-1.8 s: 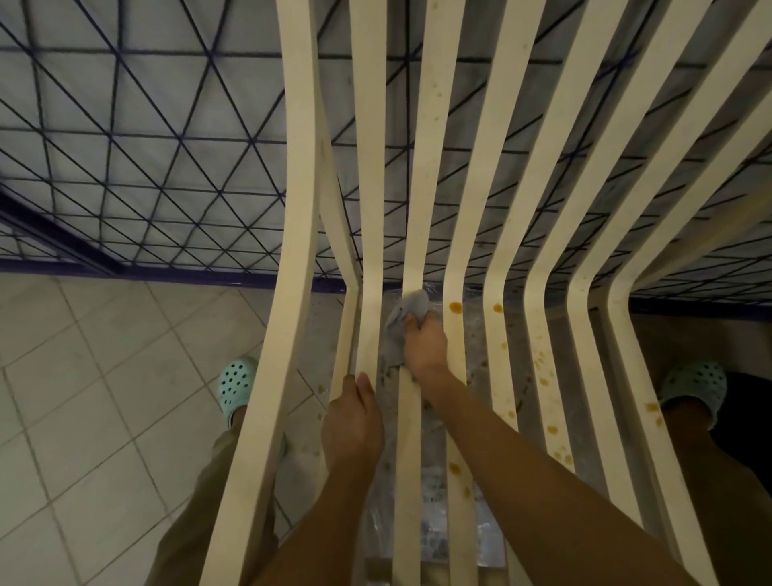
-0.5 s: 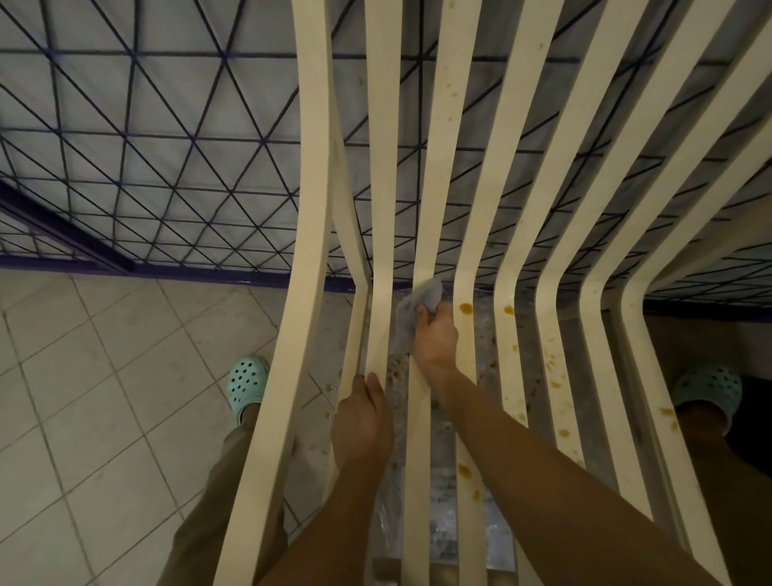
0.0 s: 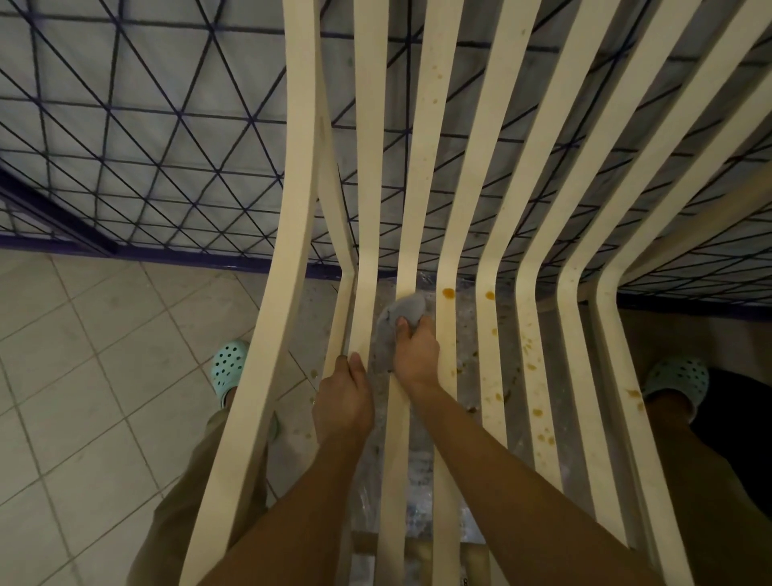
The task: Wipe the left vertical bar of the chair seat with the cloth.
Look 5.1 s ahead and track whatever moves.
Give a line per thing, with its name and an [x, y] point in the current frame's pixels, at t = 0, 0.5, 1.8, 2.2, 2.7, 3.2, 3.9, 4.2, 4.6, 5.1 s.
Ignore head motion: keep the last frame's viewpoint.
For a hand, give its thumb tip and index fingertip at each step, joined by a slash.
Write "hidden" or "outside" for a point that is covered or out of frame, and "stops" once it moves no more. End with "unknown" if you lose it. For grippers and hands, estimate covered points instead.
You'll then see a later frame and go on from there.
gray cleaning cloth: [399, 319] [403, 280] [397, 377] [399, 332] [399, 282] [401, 285] [403, 323] [392, 405] [386, 524] [392, 489]
left hand: [352, 351]/[359, 375] [352, 350]/[359, 370] [351, 351]/[357, 374] [351, 352]/[360, 378] [352, 351]/[358, 373] [351, 351]/[358, 374] [352, 354]/[355, 371] [346, 410]/[348, 424] [339, 502]/[343, 521] [346, 445]/[349, 465]
right hand: [405, 317]/[404, 322] [415, 285]/[409, 288] [400, 376]/[400, 374] [407, 328]/[403, 333] [408, 280]/[402, 284] [405, 291]/[399, 293] [404, 328]/[401, 333] [408, 405]/[397, 426] [393, 530]/[387, 543] [395, 491]/[388, 505]

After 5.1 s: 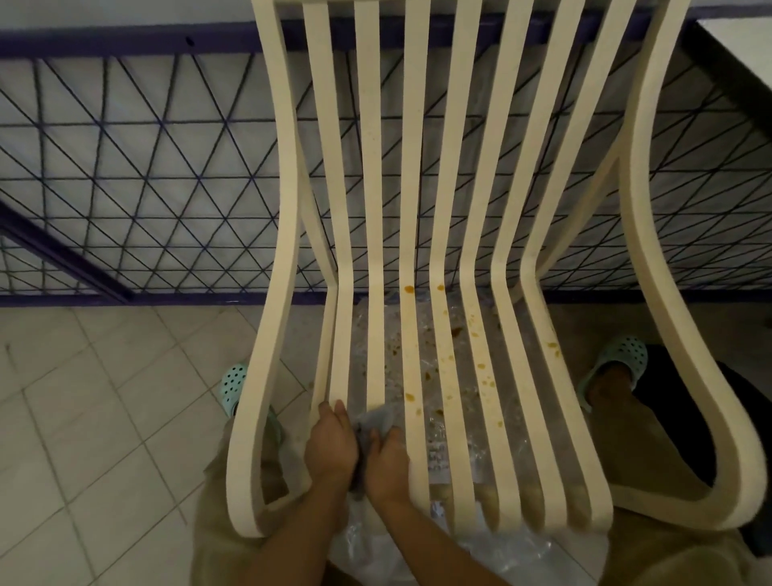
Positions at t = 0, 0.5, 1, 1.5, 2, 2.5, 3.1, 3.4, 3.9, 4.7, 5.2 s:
gray cleaning cloth: [373, 428] [371, 350] [372, 294] [371, 334] [368, 382] [374, 287] [371, 243] [367, 171] [363, 135] [359, 82] [359, 105]
left hand: [336, 400]/[340, 418] [338, 322]/[336, 337] [340, 320]/[339, 336] [339, 318]/[341, 336] [339, 317]/[346, 334] [338, 317]/[346, 336] [339, 316]/[345, 335] [339, 317]/[343, 335] [342, 313]/[331, 306] [352, 309]/[335, 289] [353, 308]/[336, 287]
right hand: [375, 429]/[371, 439] [373, 350]/[368, 356] [379, 291]/[377, 301] [373, 336]/[371, 345] [369, 378]/[373, 391] [376, 286]/[376, 294] [374, 233]/[372, 236] [371, 159]/[369, 159] [374, 131]/[369, 125] [369, 71]/[364, 68] [371, 98]/[366, 91]

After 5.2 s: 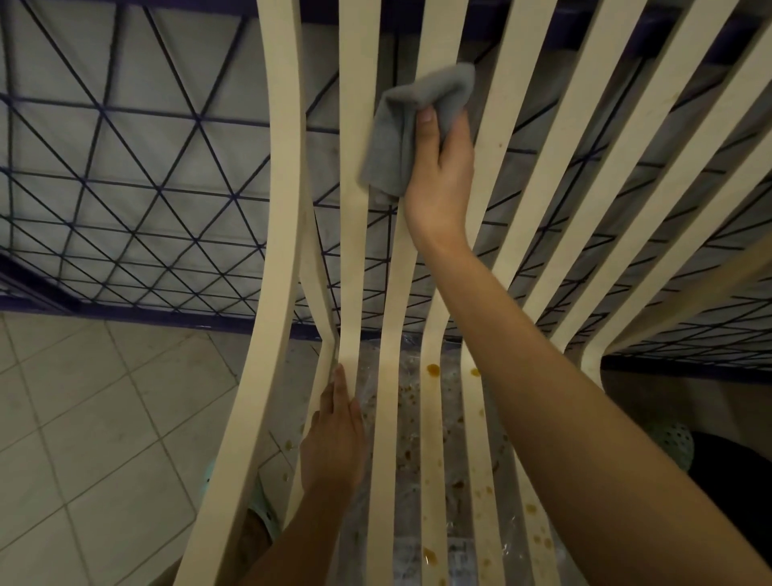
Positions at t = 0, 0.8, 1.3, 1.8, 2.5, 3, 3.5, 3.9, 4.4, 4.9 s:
gray cleaning cloth: [408, 123] [387, 308] [413, 92] [392, 243] [388, 270] [402, 101] [388, 289] [401, 246] [402, 106] [393, 226]
right hand: [429, 115]/[421, 104] [397, 297]/[392, 295] [435, 74]/[423, 76] [407, 236]/[401, 227] [395, 257]/[393, 251] [432, 94]/[423, 86] [394, 286]/[392, 281] [405, 232]/[398, 230] [450, 100]/[436, 111] [414, 216]/[401, 216]

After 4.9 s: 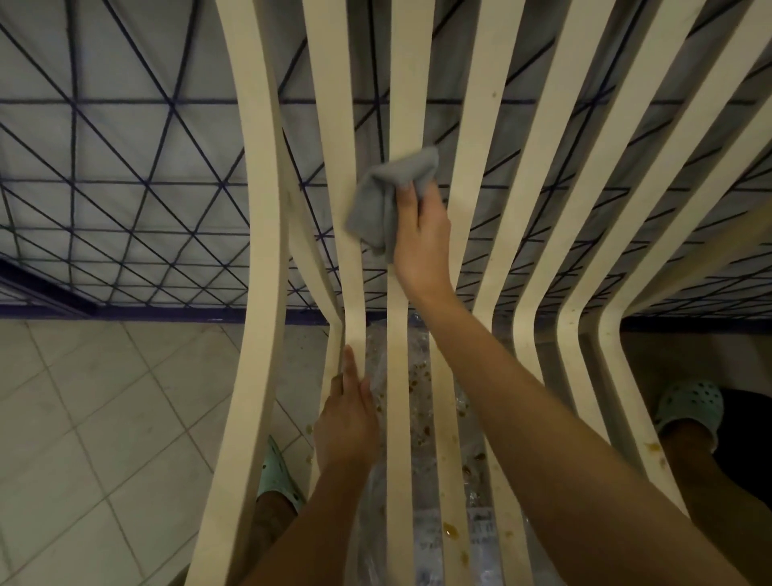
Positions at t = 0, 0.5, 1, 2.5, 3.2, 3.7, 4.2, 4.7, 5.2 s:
gray cleaning cloth: [386, 197] [386, 321] [389, 267] [379, 311] [395, 487] outside outside outside [443, 546]
left hand: [367, 378]/[345, 345] [365, 376]/[343, 342] [365, 376]/[344, 341] [362, 374]/[340, 342] [357, 447]/[346, 415] outside/[334, 543] outside/[383, 565] [394, 570]/[388, 528] [419, 546]/[390, 489]
right hand: [407, 183]/[393, 185] [398, 302]/[391, 325] [393, 249]/[397, 245] [386, 301]/[391, 299] [408, 485]/[393, 523] outside outside outside/[466, 582] [438, 558]/[463, 518]

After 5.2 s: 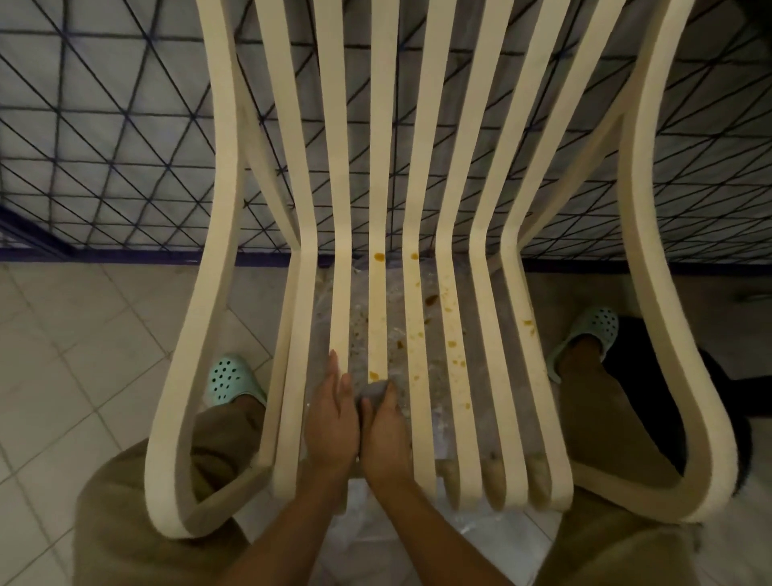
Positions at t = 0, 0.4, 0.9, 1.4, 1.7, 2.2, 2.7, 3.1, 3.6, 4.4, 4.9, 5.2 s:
gray cleaning cloth: [373, 394] [370, 350] [374, 284] [369, 287] [368, 364] [381, 465] [366, 407] [360, 406] [363, 356] [370, 270] [367, 378] [367, 444]
left hand: [347, 374]/[331, 348] [342, 379]/[326, 348] [339, 379]/[324, 348] [339, 378]/[323, 347] [335, 379]/[321, 351] [329, 384]/[328, 359] [316, 394]/[331, 369] [325, 357]/[335, 361] [326, 342]/[339, 349] [328, 337]/[341, 353] [326, 358]/[339, 373] [328, 402]/[343, 415]
right hand: [367, 399]/[390, 378] [366, 342]/[376, 347] [369, 280]/[377, 284] [366, 283]/[376, 283] [365, 361]/[383, 351] [393, 445]/[388, 432] [371, 413]/[383, 356] [352, 434]/[357, 383] [360, 382]/[377, 336] [363, 286]/[392, 257] [355, 403]/[389, 359] [356, 480]/[384, 421]

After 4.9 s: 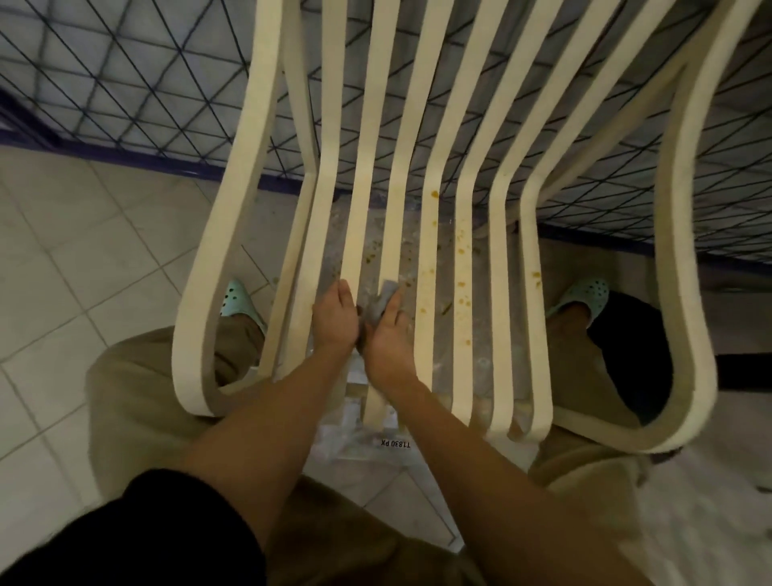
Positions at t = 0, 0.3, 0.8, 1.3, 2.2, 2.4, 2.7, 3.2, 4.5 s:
gray cleaning cloth: [379, 303] [373, 364] [369, 368] [379, 315] [396, 185] [396, 177] [399, 174] [400, 193] [387, 207]
left hand: [340, 279]/[349, 297] [339, 320]/[351, 336] [344, 318]/[348, 321] [364, 271]/[344, 242] [359, 237]/[346, 231] [357, 238]/[343, 234] [357, 238]/[343, 235] [355, 236]/[340, 231] [356, 233]/[348, 225]
right hand: [365, 325]/[403, 288] [360, 395]/[393, 345] [369, 406]/[390, 350] [372, 354]/[398, 303] [388, 198]/[420, 172] [390, 179]/[416, 167] [401, 167]/[404, 175] [400, 191]/[400, 195] [380, 226]/[406, 191]

